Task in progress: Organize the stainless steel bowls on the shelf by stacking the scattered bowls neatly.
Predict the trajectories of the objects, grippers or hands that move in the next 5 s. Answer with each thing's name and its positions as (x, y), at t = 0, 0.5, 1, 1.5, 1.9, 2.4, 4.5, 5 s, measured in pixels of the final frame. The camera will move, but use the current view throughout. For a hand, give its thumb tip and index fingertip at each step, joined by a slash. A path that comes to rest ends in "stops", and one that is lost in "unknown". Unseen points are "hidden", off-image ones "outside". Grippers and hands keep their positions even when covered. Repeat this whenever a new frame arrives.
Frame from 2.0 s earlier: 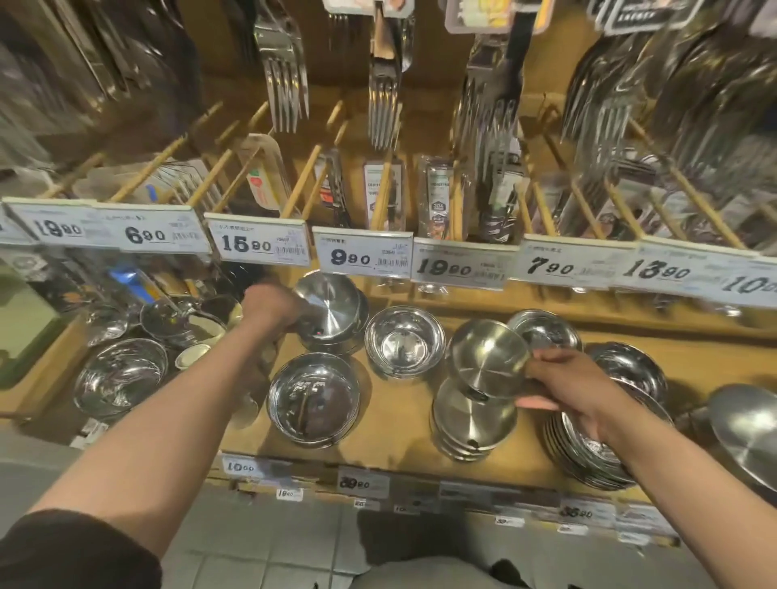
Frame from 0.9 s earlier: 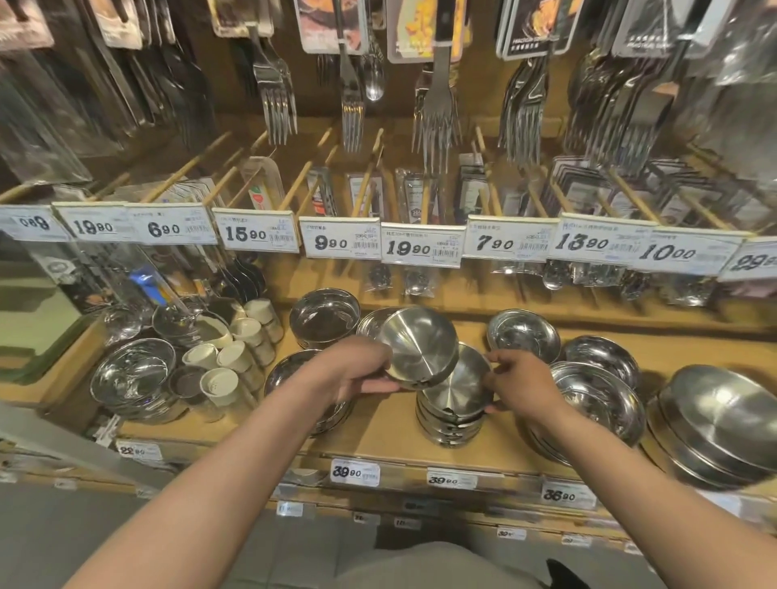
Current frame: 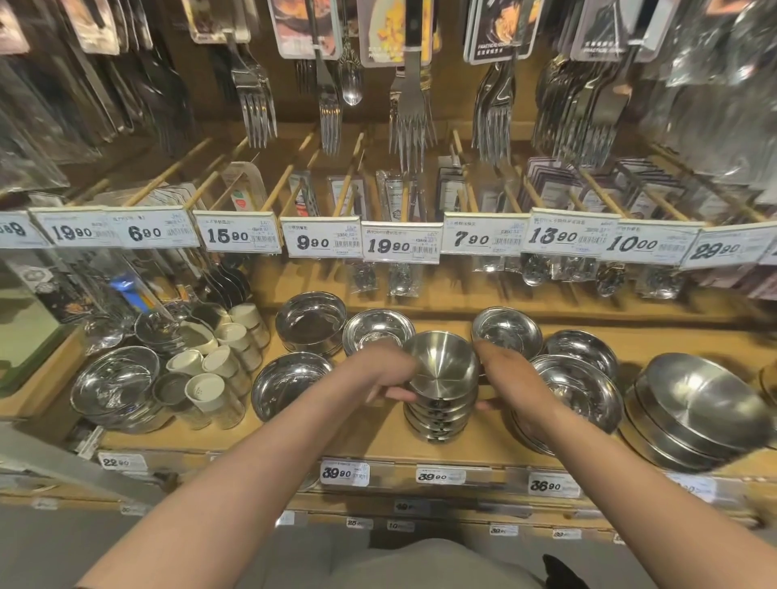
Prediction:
brushed steel bowl: (441, 366) (438, 360) (440, 358) (440, 361) (441, 360) (441, 360) (453, 328) (453, 328)
brushed steel bowl: (441, 402) (441, 402) (441, 402) (441, 402) (441, 402) (442, 400) hidden (462, 372)
stack of brushed steel bowls: (437, 424) (437, 424) (437, 424) (437, 424) (437, 424) (435, 419) (451, 389) (451, 389)
left hand: (418, 372)/(413, 364) (417, 369)/(414, 364) (419, 354)/(411, 353) (413, 341)/(411, 353) (413, 336)/(408, 348) (406, 339)/(424, 365) (402, 363)/(415, 378) (416, 398)/(429, 402)
right hand: (473, 341)/(458, 357) (463, 365)/(460, 360) (465, 361)/(461, 363) (471, 347)/(461, 346) (472, 352)/(462, 342) (479, 346)/(458, 358) (543, 312)/(537, 318) unknown

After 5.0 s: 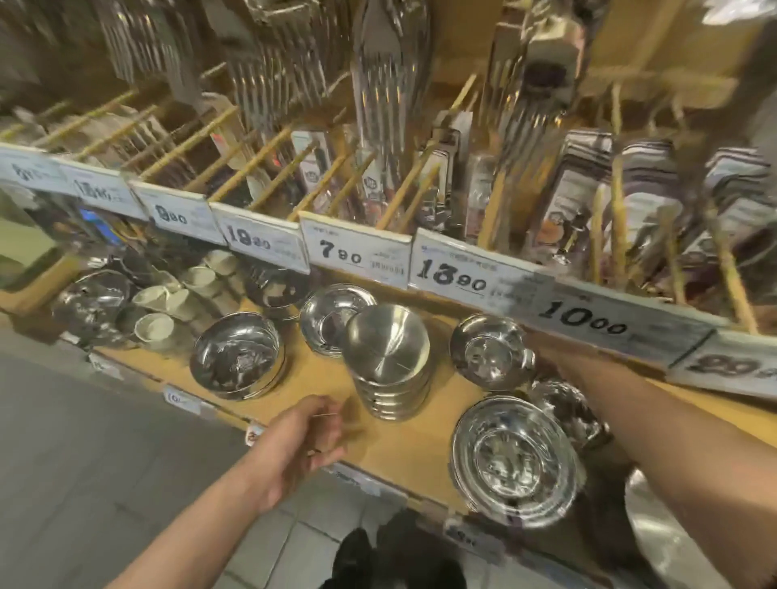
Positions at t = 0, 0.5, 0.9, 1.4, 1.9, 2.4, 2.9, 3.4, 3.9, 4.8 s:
shiny wide-rimmed steel bowl: (485, 350) (488, 348) (534, 351) outside (755, 519) outside (758, 587) outside (377, 475) (443, 537)
polished straight-sided steel bowl: (566, 409) (566, 409) (566, 409) (566, 409) (576, 409) (587, 384) (541, 414) (464, 440) (105, 391) (236, 411)
left hand: (330, 402)/(343, 411) (366, 423)/(380, 422) (409, 426)/(420, 421) (562, 377)/(564, 372) (546, 400)/(547, 385) (528, 370)/(537, 381) (494, 402)/(485, 402) (410, 420)/(419, 415) (90, 417)/(92, 414) (214, 415)/(217, 412)

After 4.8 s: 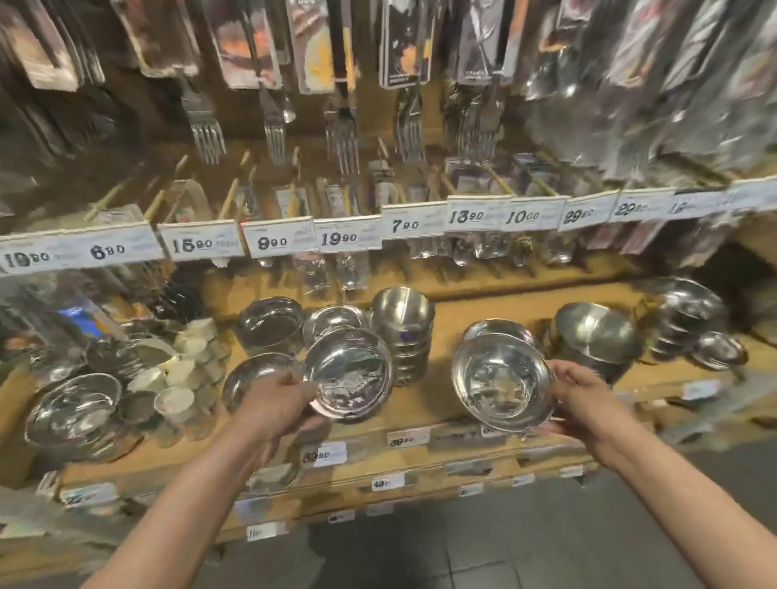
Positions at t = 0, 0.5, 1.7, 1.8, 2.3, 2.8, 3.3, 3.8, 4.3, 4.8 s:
shiny wide-rimmed steel bowl: (503, 381) (538, 331) (514, 342) stops
polished straight-sided steel bowl: (347, 373) (442, 339) (497, 331) (525, 320) (660, 286) (726, 271) (711, 284) (699, 290) (694, 291) (691, 291)
left hand: (322, 395)/(321, 393) (418, 363)/(416, 361) (477, 351)/(471, 349) (505, 337)/(498, 338) (634, 294)/(627, 283) (686, 269)/(695, 271) (670, 281)/(678, 287) (664, 285)/(660, 292) (670, 277)/(679, 289) (665, 278)/(680, 293)
right hand: (536, 392)/(528, 375) (565, 327)/(554, 313) (560, 302)/(547, 300) (589, 299)/(574, 299) (694, 286)/(686, 281) (749, 271)/(742, 267) (728, 279)/(719, 277) (722, 288)/(713, 285) (723, 277)/(694, 286) (718, 275)/(689, 285)

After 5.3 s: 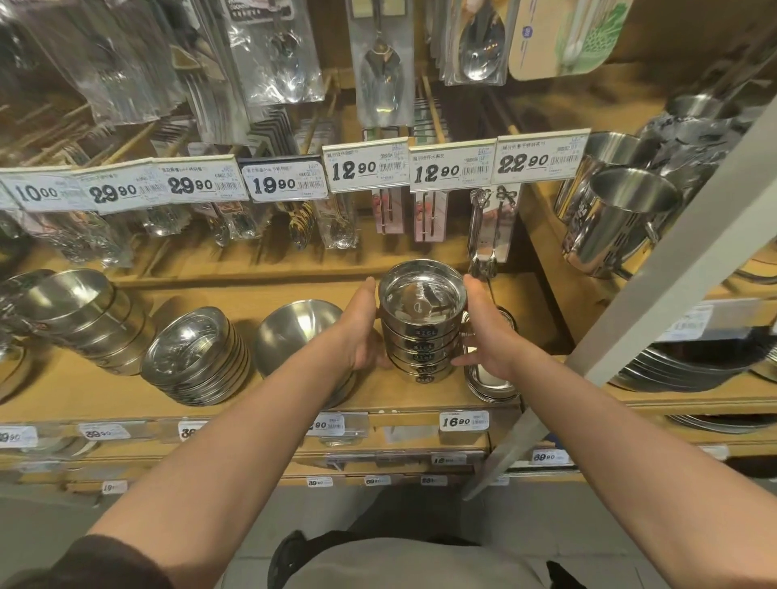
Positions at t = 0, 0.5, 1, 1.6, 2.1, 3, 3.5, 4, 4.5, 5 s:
left hand: (374, 281)/(393, 313) (384, 277)/(396, 302) (391, 280)/(409, 296) (391, 280)/(412, 294) (388, 281)/(422, 304) (351, 292)/(365, 312) (275, 372)/(292, 386) (183, 445)/(202, 445) (244, 368)/(251, 361) (269, 353)/(281, 346)
right hand: (462, 273)/(444, 285) (465, 275)/(441, 285) (462, 271)/(453, 286) (462, 271)/(451, 284) (461, 269)/(444, 288) (486, 289)/(475, 303) (443, 386)/(437, 388) (368, 421)/(364, 424) (342, 357)/(363, 346) (344, 333)/(354, 321)

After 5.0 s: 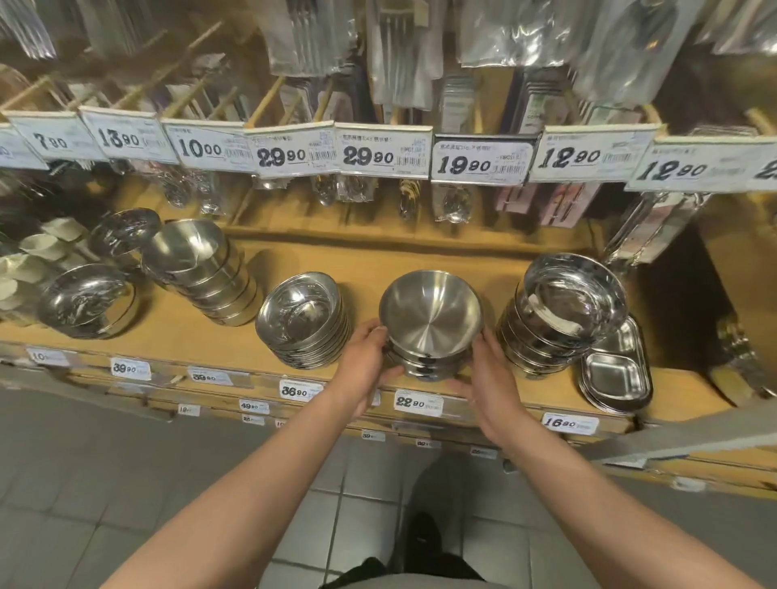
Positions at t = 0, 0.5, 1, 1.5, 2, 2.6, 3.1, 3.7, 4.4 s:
left hand: (383, 330)/(390, 323) (335, 384)/(349, 377) (246, 319)/(251, 320) (262, 316)/(256, 303) (265, 324)/(249, 318) (263, 320)/(262, 316) (264, 322)/(260, 325) (274, 311)/(269, 304) (267, 312)/(266, 304)
right hand: (471, 324)/(473, 309) (427, 383)/(415, 386) (315, 315)/(353, 311) (322, 317)/(335, 313) (334, 310)/(340, 314) (332, 299)/(333, 307) (332, 303)/(336, 311) (333, 318)/(340, 318) (329, 314)/(329, 307)

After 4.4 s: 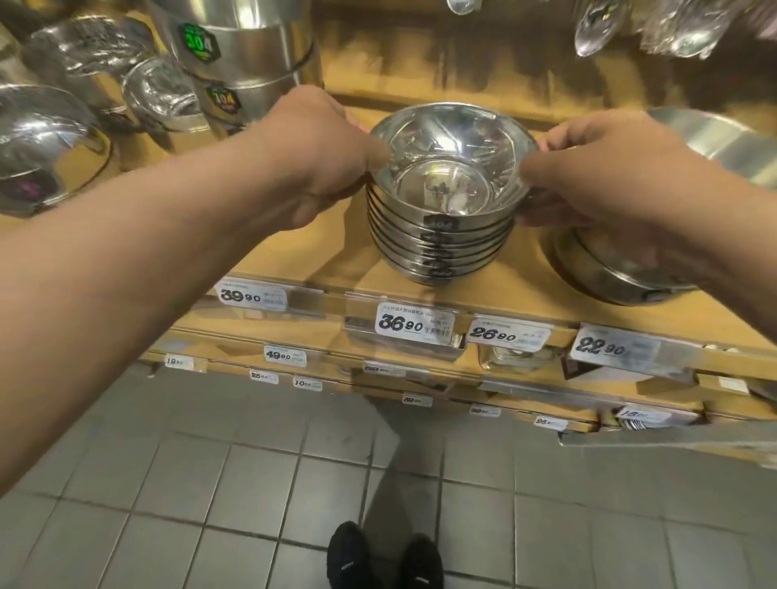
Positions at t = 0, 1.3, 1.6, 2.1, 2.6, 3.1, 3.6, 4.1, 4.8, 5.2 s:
shiny wide-rimmed steel bowl: (452, 164) (452, 162) (451, 162) (451, 164) (447, 164) (448, 150) stops
left hand: (380, 169)/(380, 154) (384, 179)/(392, 182) (384, 185)/(393, 182) (378, 185)/(384, 190) (384, 196)/(397, 193) (388, 177)/(400, 180) (212, 267)/(227, 257) (65, 126)/(85, 129) (129, 24)/(141, 32) outside/(1, 24)
right hand: (512, 171)/(512, 158) (502, 178)/(491, 193) (503, 178)/(494, 196) (502, 179)/(491, 196) (498, 180)/(482, 199) (495, 168)/(481, 187) (651, 95)/(580, 161) (324, 140)/(311, 149) (297, 145)/(267, 162) (122, 98)/(149, 127)

